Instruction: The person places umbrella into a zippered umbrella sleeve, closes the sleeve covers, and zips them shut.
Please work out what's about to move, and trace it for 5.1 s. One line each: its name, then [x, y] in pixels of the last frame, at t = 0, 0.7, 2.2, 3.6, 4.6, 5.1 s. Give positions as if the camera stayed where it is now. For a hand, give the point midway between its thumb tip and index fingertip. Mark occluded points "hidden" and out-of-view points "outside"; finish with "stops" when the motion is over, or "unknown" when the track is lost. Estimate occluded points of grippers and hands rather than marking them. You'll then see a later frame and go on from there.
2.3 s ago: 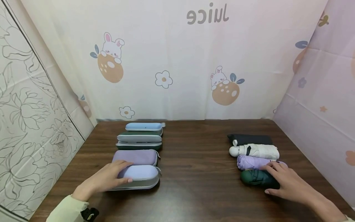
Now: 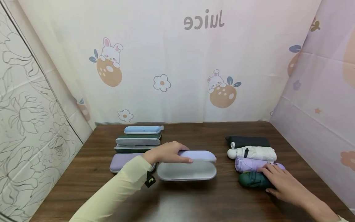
pale lavender oval zip case: [187, 166] [190, 167] [189, 165] [193, 164] stops
dark green folded umbrella: [261, 181] [262, 182] [232, 170] [197, 168] [194, 172] [194, 175]
left hand: [196, 159] [199, 159] [200, 158] [202, 158] stops
right hand: [268, 183] [269, 184] [237, 171] [199, 165] [202, 172] [211, 150]

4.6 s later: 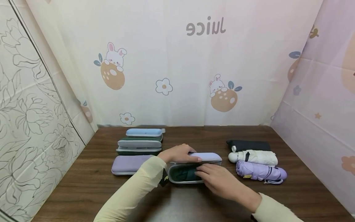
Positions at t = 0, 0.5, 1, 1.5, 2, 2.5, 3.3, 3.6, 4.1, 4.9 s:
left hand: [205, 161] [205, 160] [196, 162] [183, 171] [182, 174] [181, 161] [179, 163] [178, 163] [172, 166] [171, 167]
right hand: [203, 175] [212, 153] [211, 161] [212, 169] [211, 172] [210, 171] [209, 171] [210, 172] [209, 172] [207, 176]

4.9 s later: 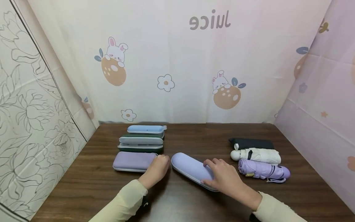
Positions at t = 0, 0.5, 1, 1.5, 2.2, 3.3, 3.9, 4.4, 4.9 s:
left hand: [173, 165] [177, 158] [180, 156] [182, 156] [184, 168] [171, 174] [172, 179] [179, 181] [180, 181]
right hand: [209, 175] [207, 170] [204, 173] [205, 175] [202, 177] [199, 172] [200, 171] [199, 171] [203, 170]

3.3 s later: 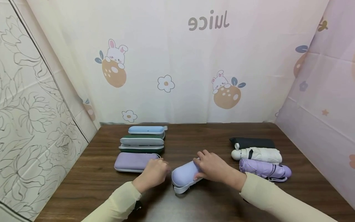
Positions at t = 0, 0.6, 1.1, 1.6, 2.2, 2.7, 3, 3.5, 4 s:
pale lavender oval zip case: [192, 173] [198, 170] [198, 169] [198, 170] [199, 170] [199, 169] [199, 164] [197, 137] [198, 118]
left hand: [172, 174] [173, 178] [179, 181] [180, 180] [180, 168] [181, 167] [182, 163] [181, 137] [182, 119]
right hand: [200, 171] [200, 170] [200, 171] [203, 170] [226, 171] [227, 170] [226, 165] [225, 137] [224, 117]

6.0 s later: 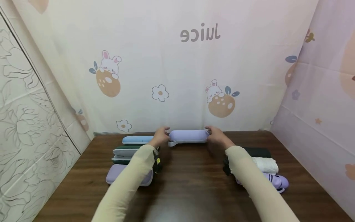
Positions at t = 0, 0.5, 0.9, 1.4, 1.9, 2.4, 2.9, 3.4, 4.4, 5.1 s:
mauve rectangular zip case: [130, 175] [130, 175] [130, 175] [129, 175] [130, 174] [132, 176] [146, 177] [174, 175] [184, 178] [183, 178]
left hand: [174, 133] [153, 155] [134, 173] [132, 175] [132, 174] [135, 173] [150, 169] [177, 163] [187, 167] [187, 167]
right hand: [212, 133] [222, 136] [243, 152] [262, 180] [265, 181] [266, 181] [266, 180] [266, 180] [262, 180] [262, 181]

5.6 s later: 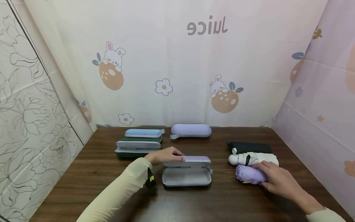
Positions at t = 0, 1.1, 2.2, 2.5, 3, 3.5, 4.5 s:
purple folded umbrella: [261, 176] [219, 170] [193, 170] [192, 173] [192, 176] [192, 179] [192, 179]
left hand: [190, 161] [193, 160] [194, 160] [194, 161] [194, 160] [194, 161] [195, 171]
right hand: [263, 176] [221, 169] [194, 170] [193, 173] [194, 175] [202, 171] [214, 169]

